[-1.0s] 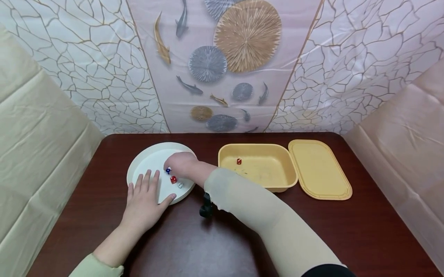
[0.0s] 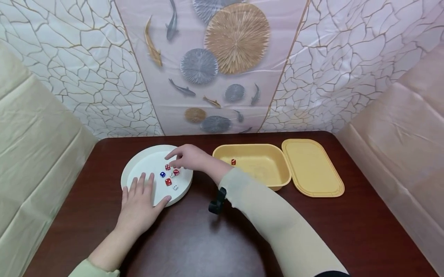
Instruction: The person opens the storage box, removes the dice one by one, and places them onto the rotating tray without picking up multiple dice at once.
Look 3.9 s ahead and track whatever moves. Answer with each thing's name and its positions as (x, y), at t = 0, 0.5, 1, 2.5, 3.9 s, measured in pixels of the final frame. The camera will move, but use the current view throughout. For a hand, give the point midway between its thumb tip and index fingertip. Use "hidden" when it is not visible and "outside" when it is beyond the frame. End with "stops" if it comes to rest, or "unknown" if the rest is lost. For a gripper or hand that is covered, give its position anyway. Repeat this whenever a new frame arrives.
red die with white pips: (233, 162) (233, 162) (233, 162) (234, 160) (180, 149)
right hand: (174, 162) (212, 153) (242, 154) (238, 160) (186, 150)

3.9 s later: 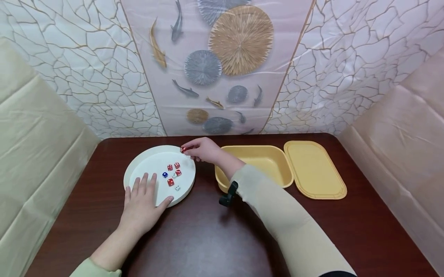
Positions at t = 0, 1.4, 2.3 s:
red die with white pips: (183, 149) (169, 158) (169, 159)
right hand: (188, 151) (177, 159) (178, 153)

